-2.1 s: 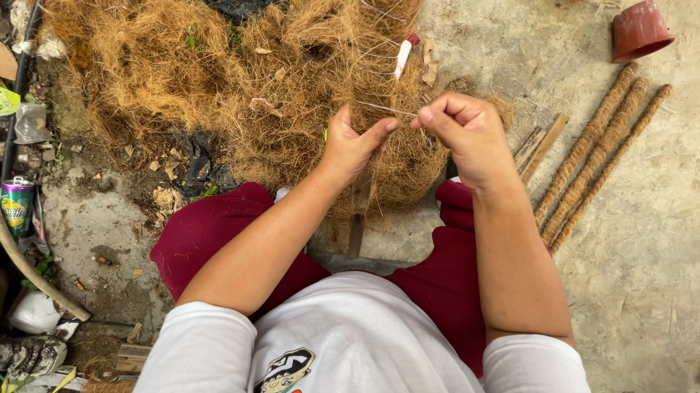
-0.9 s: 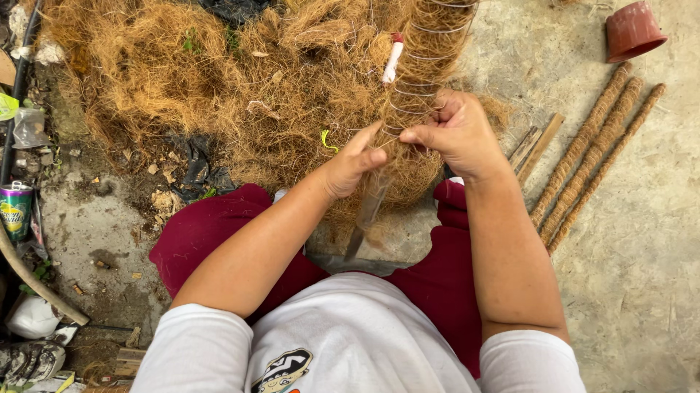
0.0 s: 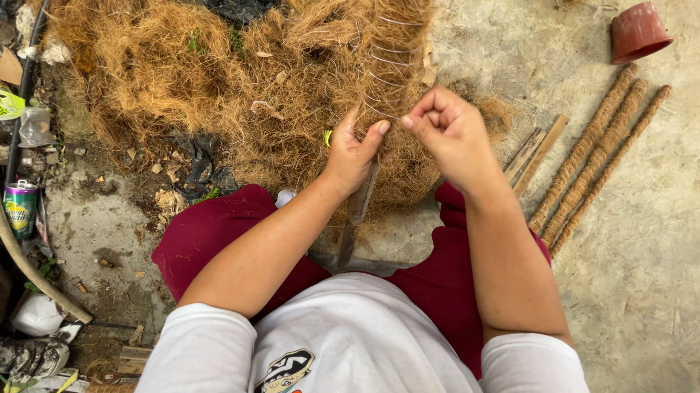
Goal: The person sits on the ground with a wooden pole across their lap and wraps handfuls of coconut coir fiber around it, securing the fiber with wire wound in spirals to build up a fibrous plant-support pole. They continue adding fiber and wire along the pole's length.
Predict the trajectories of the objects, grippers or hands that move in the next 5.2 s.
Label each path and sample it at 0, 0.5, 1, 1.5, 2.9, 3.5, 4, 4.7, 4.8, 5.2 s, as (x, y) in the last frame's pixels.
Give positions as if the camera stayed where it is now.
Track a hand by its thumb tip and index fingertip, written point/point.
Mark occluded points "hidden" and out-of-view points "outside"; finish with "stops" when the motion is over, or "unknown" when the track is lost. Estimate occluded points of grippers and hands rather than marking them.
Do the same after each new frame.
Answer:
coir-wrapped wooden pole: (386, 90) (412, 102) (409, 96) (408, 97) (398, 89) (390, 92) (373, 97) (404, 98) (400, 94) (396, 92)
white binding string: (387, 115) (400, 151) hidden hidden hidden hidden (375, 115) (391, 129) (387, 121) (383, 109)
left hand: (385, 126)/(379, 96) (383, 141)/(406, 175) (380, 127)/(380, 109) (379, 144)/(371, 140) (392, 136)/(376, 139) (388, 125)/(394, 116) (369, 127)/(381, 120) (371, 125)/(403, 123) (369, 131)/(401, 132) (379, 130)/(390, 125)
right hand: (402, 119)/(412, 121) (412, 155)/(398, 126) (399, 117)/(440, 70) (400, 118)/(434, 73) (386, 113)/(431, 61) (386, 118)/(404, 88) (393, 115)/(405, 117) (383, 140)/(392, 109) (383, 130)/(394, 102) (374, 117)/(394, 89)

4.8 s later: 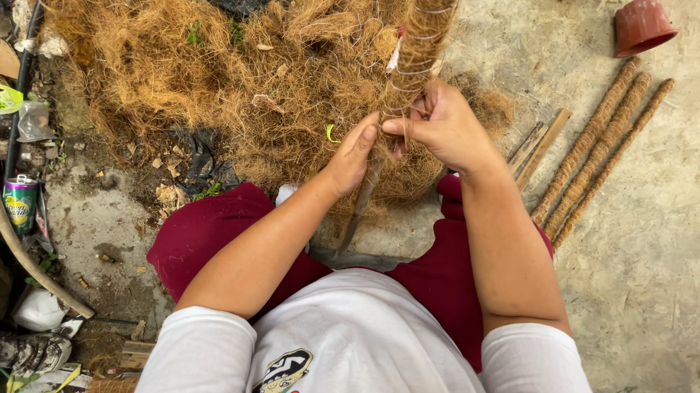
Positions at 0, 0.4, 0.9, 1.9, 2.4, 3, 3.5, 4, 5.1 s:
coir-wrapped wooden pole: (402, 87) (398, 85) (354, 78) (397, 87) (372, 82) (398, 87) (393, 84) (388, 82) (417, 80)
white binding string: (389, 115) (385, 103) (373, 100) (390, 104) (379, 102) (385, 106) (382, 108) (381, 104) (403, 100)
left hand: (371, 124)/(403, 126) (382, 124)/(392, 119) (352, 98)/(366, 96) (362, 117)/(396, 99) (359, 102)/(372, 87) (361, 101)/(398, 112) (378, 115)/(389, 110) (369, 106)/(390, 106) (402, 210)/(429, 196)
right hand: (385, 123)/(396, 95) (376, 110)/(397, 82) (400, 111)/(413, 115) (399, 109)/(402, 100) (401, 113)/(410, 112) (386, 107)/(390, 88) (398, 115)/(414, 104) (398, 105)/(406, 102) (419, 108)/(446, 120)

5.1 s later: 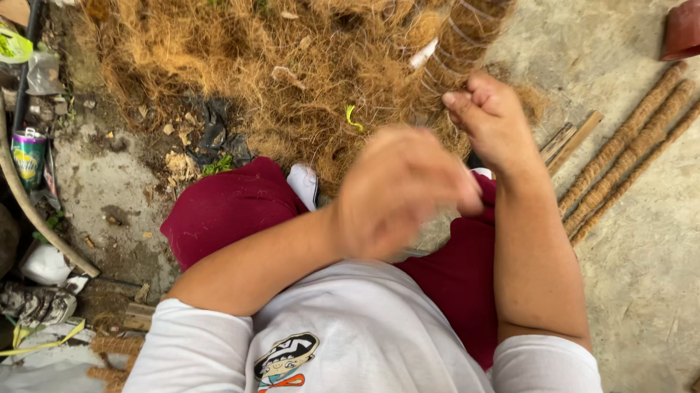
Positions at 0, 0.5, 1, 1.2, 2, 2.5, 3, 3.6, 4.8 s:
coir-wrapped wooden pole: (448, 68) (455, 70) (463, 82) (463, 83) (494, 89) (498, 88) (501, 84) (546, 99) (570, 94)
white binding string: (431, 87) (444, 86) (455, 94) (454, 94) (486, 98) (484, 99) (488, 97) (516, 120) (522, 127)
handful of coir fiber: hidden hidden hidden hidden (371, 120) (378, 104) hidden hidden (376, 12)
left hand: (426, 209)/(457, 199) outside/(498, 363) (231, 358)/outside (245, 361)/outside (399, 158)/(406, 99) (360, 111)/(370, 103) unknown
right hand: (447, 98)/(474, 114) (459, 94)/(490, 104) (473, 103)/(504, 115) (472, 105)/(503, 117) (502, 106)/(530, 125) (500, 107)/(527, 125) (503, 106)/(532, 123) (535, 131)/(569, 151) (539, 142)/(567, 164)

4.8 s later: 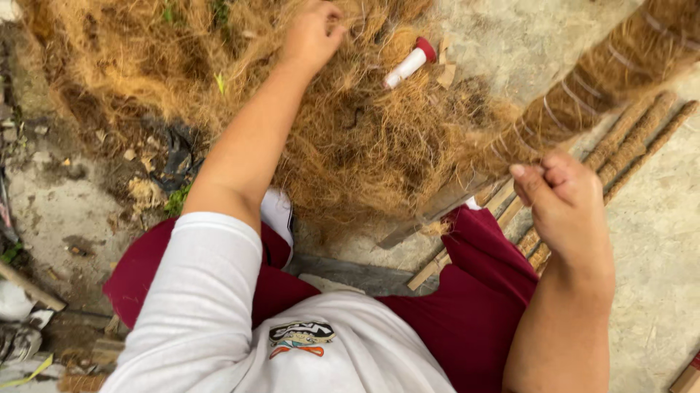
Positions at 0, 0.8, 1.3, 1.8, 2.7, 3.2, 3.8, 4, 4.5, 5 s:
coir-wrapped wooden pole: (547, 122) (548, 114) (495, 99) (501, 94) (438, 100) (356, 105) (390, 94) (409, 88) (385, 108) (418, 100)
white binding string: (499, 154) (492, 153) (467, 130) (468, 133) (418, 146) (364, 156) (379, 148) (396, 142) (378, 155) (404, 150)
handful of coir fiber: (348, 27) (357, 35) (306, 101) (323, 88) (350, 80) (314, 100) (327, 97) (299, 69) (324, 89) (354, 97)
left hand: (359, 40)/(355, 28) (334, 48)/(349, 27) (298, 133)/(307, 85) (301, 99)/(303, 82) (329, 63)/(346, 70) (338, 134)/(332, 103) (343, 131)/(337, 107) (312, 110)/(306, 98) (353, 139)/(349, 109) (356, 133)/(348, 97)
right hand: (517, 170)/(544, 195) (507, 165)/(534, 189) (483, 140)/(508, 160) (482, 143)/(506, 162) (431, 153)/(456, 149) (376, 164)/(387, 156) (391, 154)/(414, 153) (406, 150)/(425, 148) (396, 162)/(391, 149) (417, 156)/(436, 158)

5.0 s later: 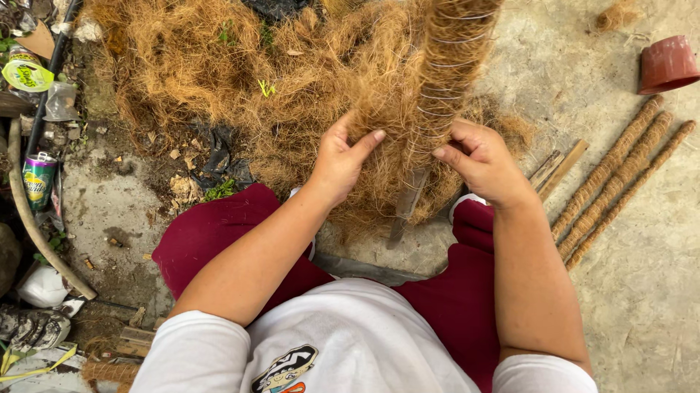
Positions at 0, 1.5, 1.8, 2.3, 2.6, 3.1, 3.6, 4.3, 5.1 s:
coir-wrapped wooden pole: (437, 104) (398, 108) (367, 108) (331, 113) (327, 121) (335, 116) (333, 116) (344, 129) (399, 120)
handful of coir fiber: (381, 100) (351, 96) (351, 105) (359, 105) (359, 112) (365, 109) (363, 109) (372, 122) (361, 113)
small tuft of coir: hidden hidden hidden hidden hidden (407, 163) (456, 180) hidden hidden
left hand: (381, 133)/(374, 103) (359, 128)/(344, 92) (370, 144)/(347, 108) (336, 133)/(331, 109) (334, 138)/(329, 106) (340, 133)/(331, 106) (336, 135)/(328, 107) (350, 152)/(350, 113) (366, 138)/(373, 112)
right hand: (436, 154)/(453, 156) (400, 163)/(405, 155) (381, 181)/(394, 155) (513, 278)/(497, 285) outside (417, 160)/(422, 138) (475, 196)/(480, 195) (402, 163)/(411, 145) (424, 131)/(429, 103)

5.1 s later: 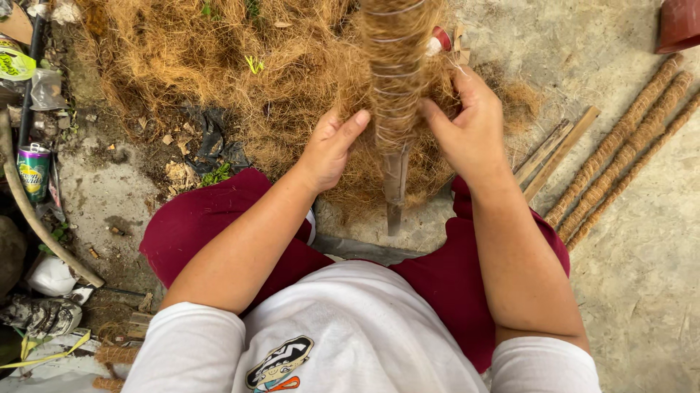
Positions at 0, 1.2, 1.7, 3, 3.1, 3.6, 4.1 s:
coir-wrapped wooden pole: (396, 93) (358, 83) (378, 78) (424, 86) (433, 85) (449, 87) (447, 84)
white binding string: hidden (394, 130) (390, 117) (373, 164) (374, 168) (369, 174) (368, 163)
handful of coir fiber: (355, 87) (327, 78) (347, 84) (373, 101) (373, 91) (361, 84) (384, 93)
left hand: (362, 114)/(369, 86) (362, 100)/(345, 75) (378, 106)/(369, 92) (387, 126)/(383, 103) (381, 120)/(375, 100) (356, 111)/(356, 76) (377, 112)/(374, 92)
right hand: (422, 104)/(427, 73) (412, 148)/(419, 153) (404, 117)/(404, 89) (409, 134)/(431, 115) (411, 134)/(440, 117) (419, 135)/(454, 119) (419, 133)/(441, 119)

